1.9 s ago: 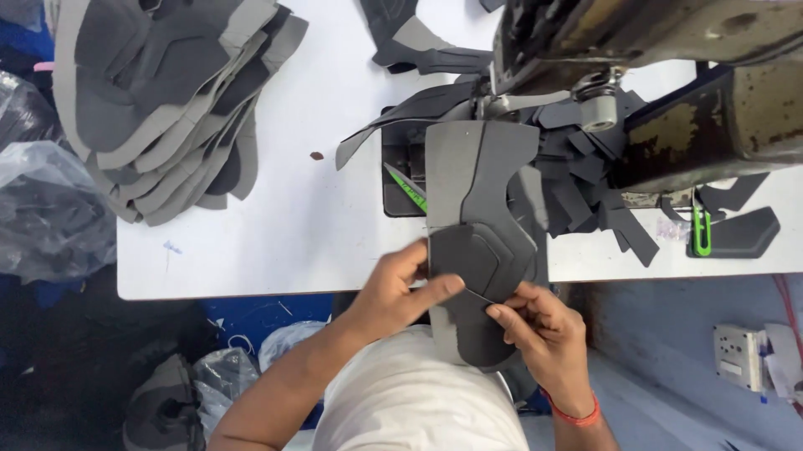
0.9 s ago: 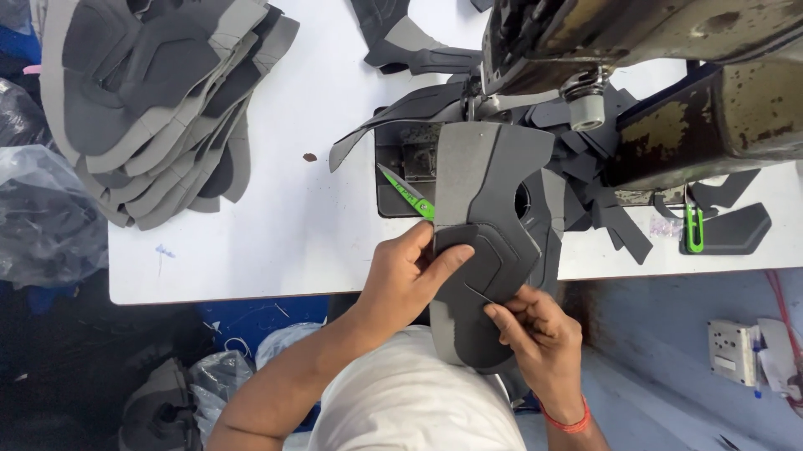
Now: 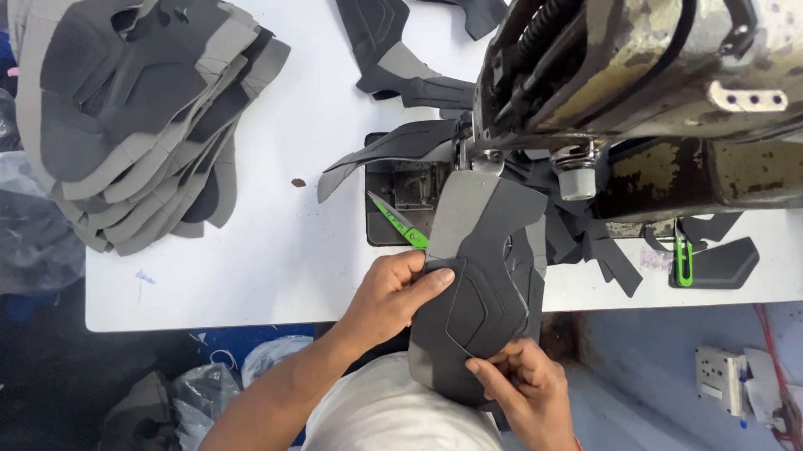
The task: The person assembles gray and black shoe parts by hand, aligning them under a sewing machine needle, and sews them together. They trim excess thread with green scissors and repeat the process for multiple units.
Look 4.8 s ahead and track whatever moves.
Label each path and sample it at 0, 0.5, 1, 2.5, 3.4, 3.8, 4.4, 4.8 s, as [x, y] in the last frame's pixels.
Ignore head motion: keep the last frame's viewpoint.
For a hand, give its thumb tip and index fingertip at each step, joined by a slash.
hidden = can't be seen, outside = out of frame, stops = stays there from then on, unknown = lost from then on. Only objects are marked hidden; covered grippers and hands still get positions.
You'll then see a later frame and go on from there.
gray and black shoe upper: [479, 282] [477, 271] [467, 261] [484, 216] [479, 204] [472, 198] [442, 194] [439, 194]
left hand: [446, 275]/[423, 298] [443, 260]/[420, 284] [439, 244]/[410, 268] [455, 202]/[434, 176] [451, 212]/[430, 159] [444, 194]/[426, 145] [443, 150]/[469, 116] [448, 194]/[458, 134]
right hand: [479, 367]/[494, 360] [479, 348]/[490, 340] [468, 336]/[478, 326] [492, 258]/[531, 190] [499, 223]/[532, 165] [495, 205]/[503, 218] [464, 204]/[482, 183] [466, 201]/[484, 181]

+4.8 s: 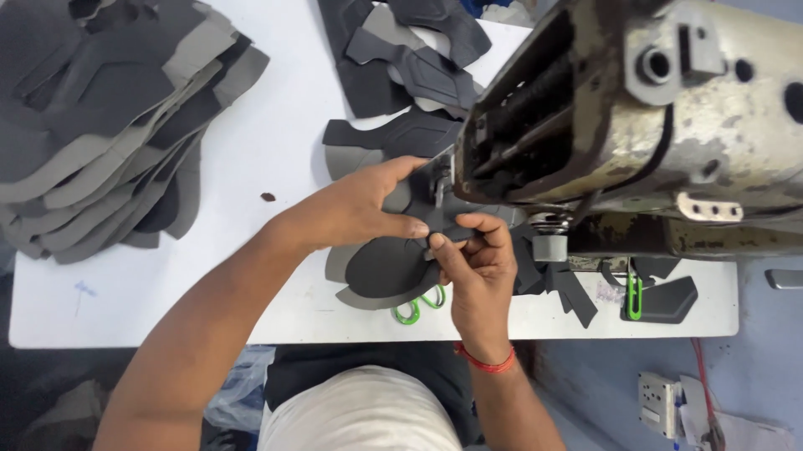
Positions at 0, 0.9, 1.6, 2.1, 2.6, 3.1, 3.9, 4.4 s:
gray and black shoe upper: [414, 232] [413, 229] [435, 234] [448, 232] [436, 223] [428, 215] [420, 188] [400, 186]
left hand: [423, 235]/[436, 172] [424, 226]/[452, 158] [431, 192]/[444, 131] [432, 185]/[434, 130] [418, 202]/[416, 166] [418, 209]/[411, 178] [408, 184]/[401, 168] [409, 207]/[409, 202]
right hand: [440, 241]/[459, 222] [475, 222]/[479, 201] [490, 295]/[411, 340] [477, 263]/[458, 256] [516, 245]/[516, 246] [469, 261]/[506, 212] [485, 238]/[493, 224] [511, 217]/[507, 209]

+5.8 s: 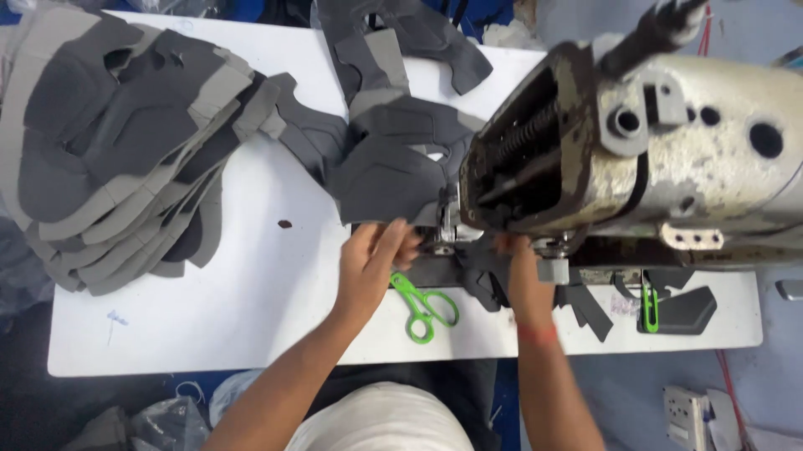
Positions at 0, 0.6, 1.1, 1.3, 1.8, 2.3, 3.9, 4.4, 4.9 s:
gray and black shoe upper: [395, 169] [404, 159] [382, 186] [373, 207] [370, 213] [376, 182] [385, 170] [384, 204] [381, 208]
gray and black shoe upper: [311, 138] [311, 138] [279, 161] [261, 194] [236, 216] [288, 124] [330, 113] stops
green scissors: [409, 292] [395, 308] [403, 345] [363, 347] [313, 320] [405, 314] [426, 303] stops
left hand: [397, 228]/[401, 234] [354, 195]/[326, 168] [298, 227]/[277, 191] [292, 271]/[261, 222] [280, 292]/[233, 238] [267, 188]/[245, 150] [432, 205]/[438, 199] [424, 243]/[427, 239] [422, 243]/[426, 241]
right hand: [496, 249]/[490, 247] [417, 345]/[429, 323] [407, 383]/[428, 378] [376, 391]/[406, 371] [334, 352]/[356, 345] [435, 349]/[438, 325] unknown

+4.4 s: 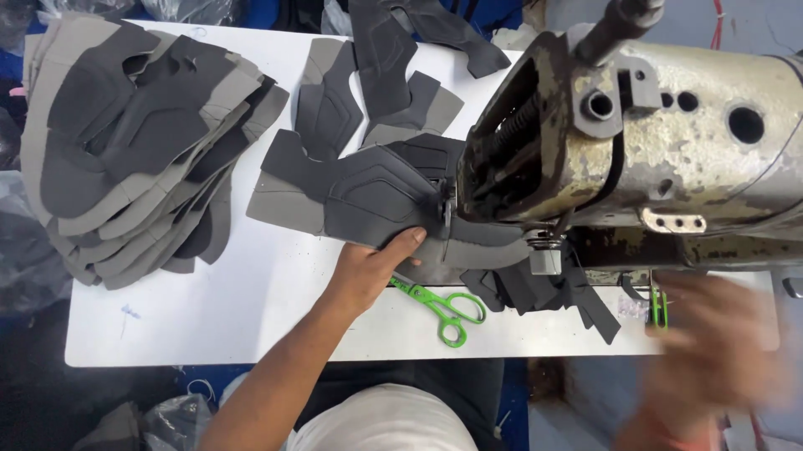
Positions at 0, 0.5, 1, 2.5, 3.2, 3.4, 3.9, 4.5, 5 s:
gray and black shoe upper: [383, 194] [380, 199] [386, 203] [379, 202] [379, 198] [376, 188] [381, 172] [384, 189] [384, 189]
left hand: [420, 232]/[423, 229] [417, 232]/[422, 232] [418, 237]/[422, 232] [415, 237]/[420, 234] [416, 231]/[421, 230] [416, 220]/[421, 217] [420, 203]/[425, 197] [347, 287]/[354, 284] [61, 139]/[16, 133]
right hand: [557, 331]/[592, 295] [491, 263]/[509, 224] [540, 250]/[554, 217] [482, 262]/[469, 239] [490, 257]/[472, 229] [491, 249]/[477, 223] [519, 300]/[529, 279] [571, 172]/[576, 154] [615, 213]/[634, 200]

